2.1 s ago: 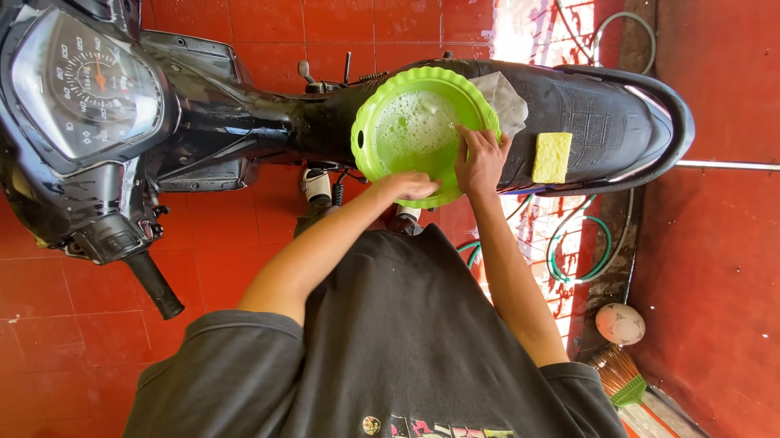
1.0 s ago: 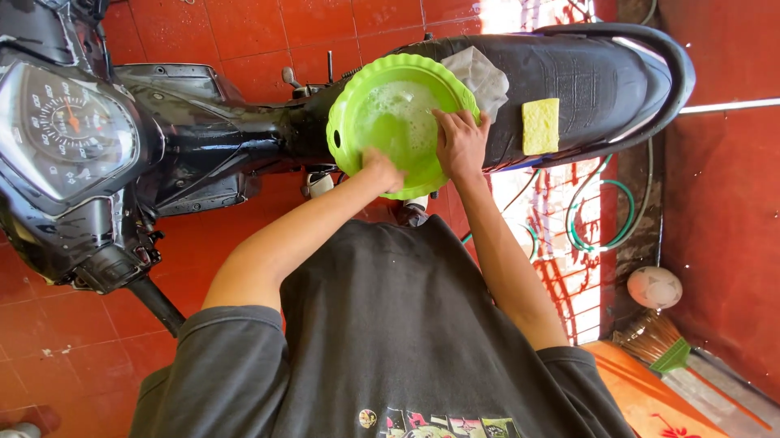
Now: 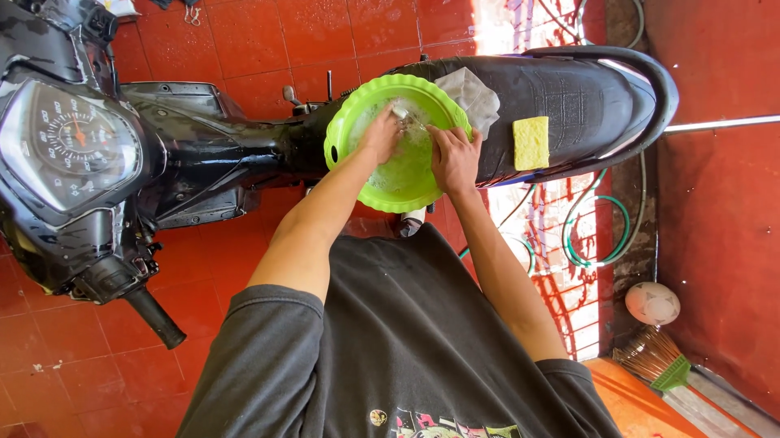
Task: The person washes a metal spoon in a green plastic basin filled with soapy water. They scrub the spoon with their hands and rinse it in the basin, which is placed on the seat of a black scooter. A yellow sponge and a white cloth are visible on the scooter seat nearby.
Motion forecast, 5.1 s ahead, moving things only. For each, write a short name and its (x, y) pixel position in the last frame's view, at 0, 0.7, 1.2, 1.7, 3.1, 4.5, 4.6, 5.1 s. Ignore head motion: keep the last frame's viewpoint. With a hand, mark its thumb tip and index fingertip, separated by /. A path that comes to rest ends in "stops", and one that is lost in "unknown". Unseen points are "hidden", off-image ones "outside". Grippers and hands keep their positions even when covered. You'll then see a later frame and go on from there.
left hand: (394, 148)/(393, 128) (385, 156)/(370, 153) (406, 157)/(396, 158) (407, 178)/(412, 164) (395, 188)/(373, 176) (393, 162)/(387, 171) (395, 165)/(385, 175) (406, 148)/(386, 145)
right hand: (434, 135)/(428, 129) (434, 134)/(426, 128) (435, 129)/(428, 121) (439, 123)/(433, 114) (435, 121)/(426, 118) stops

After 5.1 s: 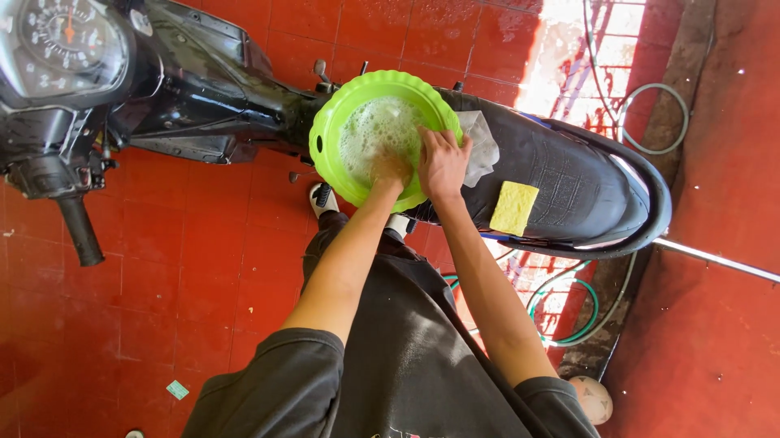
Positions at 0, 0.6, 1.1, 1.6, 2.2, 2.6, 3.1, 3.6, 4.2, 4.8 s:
green plastic basin: (385, 140) (387, 139) (386, 138) (390, 127) (383, 117) (383, 117) (383, 117) (383, 117) (383, 117) (356, 116)
left hand: (406, 158)/(390, 148) (381, 161)/(388, 151) (389, 145)/(390, 143) (374, 156)/(376, 151) (385, 124)/(385, 114) (399, 120)/(394, 103) (396, 123)/(391, 122) (386, 129)/(394, 117) (366, 133)/(365, 130) (315, 102)/(303, 67)
right hand: (424, 139)/(418, 131) (422, 138)/(416, 132) (419, 139)/(413, 132) (422, 147)/(412, 140) (404, 150)/(401, 142) (396, 153)/(392, 143) (398, 152)/(396, 141) (397, 153)/(395, 141) (396, 149)/(394, 139) (391, 142)/(391, 136)

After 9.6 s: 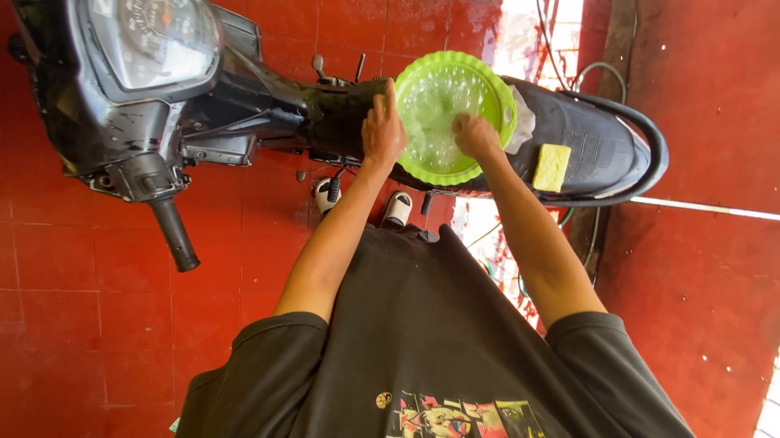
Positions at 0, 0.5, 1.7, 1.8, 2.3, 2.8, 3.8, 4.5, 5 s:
right hand: (452, 144)/(443, 146) (454, 133)/(451, 142) (463, 147)/(468, 148) (472, 131)/(481, 137) (484, 139)/(488, 145) (485, 140)/(488, 144) (447, 146)/(447, 150) stops

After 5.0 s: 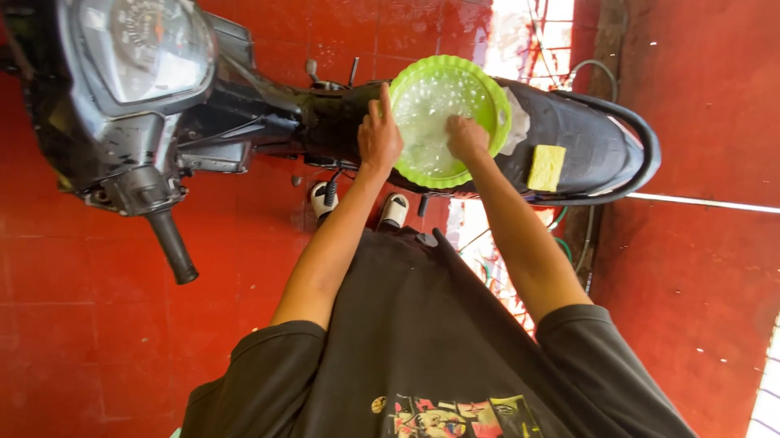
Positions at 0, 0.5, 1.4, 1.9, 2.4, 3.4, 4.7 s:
green plastic basin: (445, 122) (448, 121) (444, 124) (446, 123) (450, 123) (444, 133) (441, 137)
right hand: (450, 149)/(448, 152) (450, 146)/(447, 150) (448, 144)/(447, 145) (445, 145)/(444, 149) (446, 148)/(446, 150) (439, 159)/(440, 169) (446, 141)/(446, 136)

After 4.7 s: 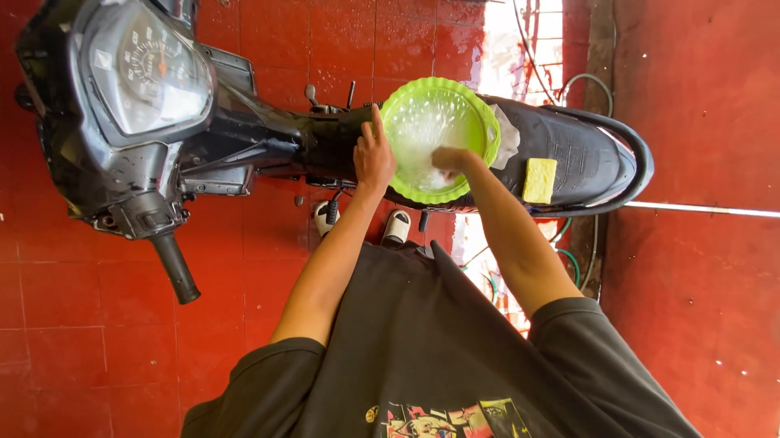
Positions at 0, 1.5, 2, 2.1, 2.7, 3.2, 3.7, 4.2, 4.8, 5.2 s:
green plastic basin: (438, 140) (427, 123) (434, 130) (427, 126) (427, 128) (428, 127) (431, 129) (434, 131) (437, 132) (433, 126)
right hand: (442, 145)/(442, 140) (436, 162)/(436, 158) (451, 161)/(452, 160) (447, 163)/(449, 158) (443, 165)/(443, 160) (444, 168)/(444, 158) (442, 169)/(447, 164) (442, 162)/(441, 151) (447, 160)/(448, 151) (445, 157)/(446, 144)

